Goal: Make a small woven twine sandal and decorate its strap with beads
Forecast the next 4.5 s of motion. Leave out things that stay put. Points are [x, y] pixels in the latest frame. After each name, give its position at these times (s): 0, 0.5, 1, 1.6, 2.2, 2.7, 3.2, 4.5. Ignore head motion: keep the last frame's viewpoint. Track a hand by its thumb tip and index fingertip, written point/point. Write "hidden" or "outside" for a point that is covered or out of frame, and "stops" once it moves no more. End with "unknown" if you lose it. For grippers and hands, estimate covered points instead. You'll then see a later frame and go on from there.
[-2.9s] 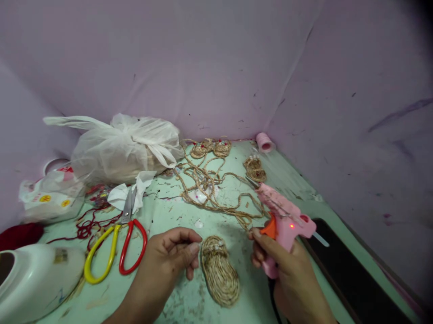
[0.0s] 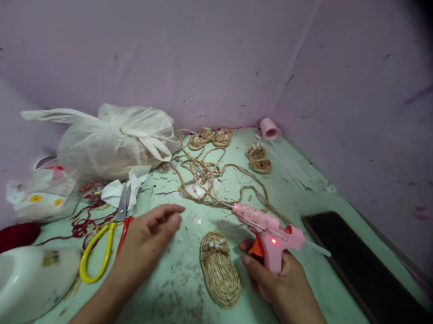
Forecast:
pink hot glue gun: [271, 233] [281, 230] [278, 226] [275, 220] [259, 187] [253, 197] stops
scissors with red and yellow handles: [120, 219] [120, 219] [120, 219] [120, 219] [120, 219] [120, 219] [119, 215] [180, 260]
small white bead: hidden hidden [199, 266] [202, 262] [185, 247] [186, 258] [195, 254] [197, 263]
left hand: [182, 220]/[182, 217] [174, 243]/[184, 249] [201, 263]/[196, 270] [207, 264]/[206, 270] [188, 247]/[190, 248] [183, 260]/[184, 259] [129, 236]/[132, 226] [158, 291]/[178, 248]

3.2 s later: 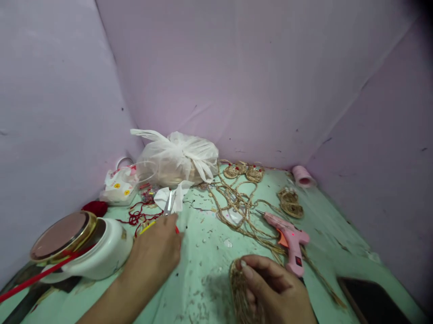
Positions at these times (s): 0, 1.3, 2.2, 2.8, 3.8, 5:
scissors with red and yellow handles: [166, 214] [210, 272] [215, 281] [216, 286] [164, 220] [175, 220]
small white bead: [243, 264] [242, 273] [239, 279] [239, 281] [251, 275] [220, 245]
left hand: [183, 233]/[181, 226] [196, 291]/[217, 259] [195, 299]/[219, 262] [194, 295]/[218, 266] [166, 226]/[159, 214] [225, 245]/[220, 250]
right hand: [238, 265]/[239, 263] [242, 269]/[241, 269] [243, 297]/[248, 286] [246, 301]/[248, 297] [253, 282]/[247, 274] [288, 245]/[301, 263]

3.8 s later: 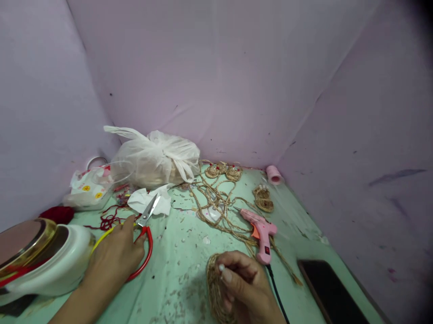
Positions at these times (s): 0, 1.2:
scissors with red and yellow handles: [141, 223] [151, 222]
small white bead: [221, 267] [197, 243]
left hand: [142, 229]/[135, 218] [201, 243]/[197, 248]
right hand: [222, 273]/[219, 267] [259, 237]/[269, 253]

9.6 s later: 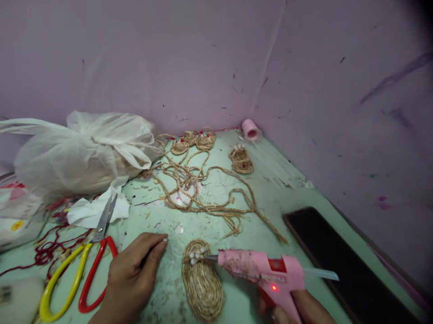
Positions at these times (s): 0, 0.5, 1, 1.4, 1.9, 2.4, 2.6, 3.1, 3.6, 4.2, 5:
pink hot glue gun: hidden hidden [280, 233] [244, 203] stops
small white bead: [166, 238] [166, 239] [166, 239] [164, 248] [187, 263] [216, 282] [212, 263] [206, 260] stops
left hand: [166, 246]/[169, 242] [166, 246]/[168, 242] [166, 246]/[168, 243] [165, 251]/[167, 251] [184, 298]/[184, 313] [185, 276]/[184, 287] [185, 268]/[185, 267] [188, 274]/[190, 267] [189, 274]/[191, 268] [188, 274]/[190, 267] [187, 271]/[191, 266]

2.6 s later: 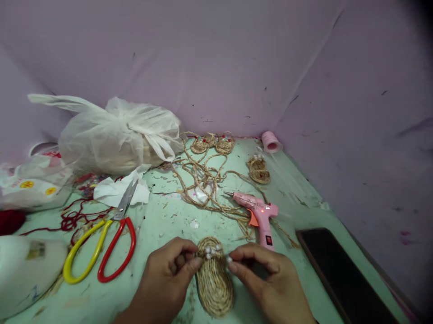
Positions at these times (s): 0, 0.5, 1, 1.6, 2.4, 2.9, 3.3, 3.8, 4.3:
small white bead: [229, 260] [222, 256] [221, 256] stops
left hand: [200, 260]/[199, 259] [201, 266]/[203, 260] [202, 267]/[203, 261] [201, 265]/[203, 260] [200, 263]/[203, 259] [201, 263]/[204, 260] [200, 263]/[204, 260] [201, 261]/[203, 261] [150, 236]/[156, 237]
right hand: [232, 262]/[229, 264] [222, 258]/[224, 259] [219, 258]/[223, 259] [224, 255]/[221, 257] [223, 254]/[222, 261] [223, 254]/[222, 261] [224, 253]/[221, 261] [224, 253]/[222, 261] [240, 253]/[238, 257]

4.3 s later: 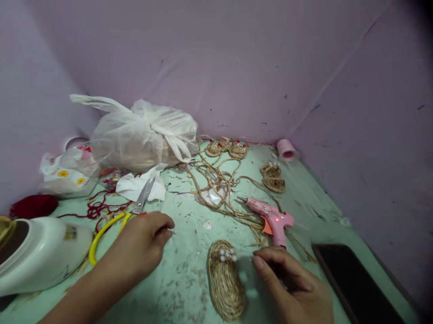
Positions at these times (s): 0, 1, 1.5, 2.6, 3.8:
pink hot glue gun: [275, 218] [275, 218] [273, 221] [263, 252] [268, 260]
small white bead: hidden hidden [194, 240] [227, 282] [228, 283]
left hand: [168, 231]/[172, 233] [170, 218]/[172, 225] [195, 242]/[192, 238] [234, 283]/[221, 282] [235, 285]/[228, 294]
right hand: [256, 258]/[254, 262] [274, 244]/[275, 242] [269, 232]/[272, 236] [227, 277]/[235, 272] [226, 281]/[233, 276]

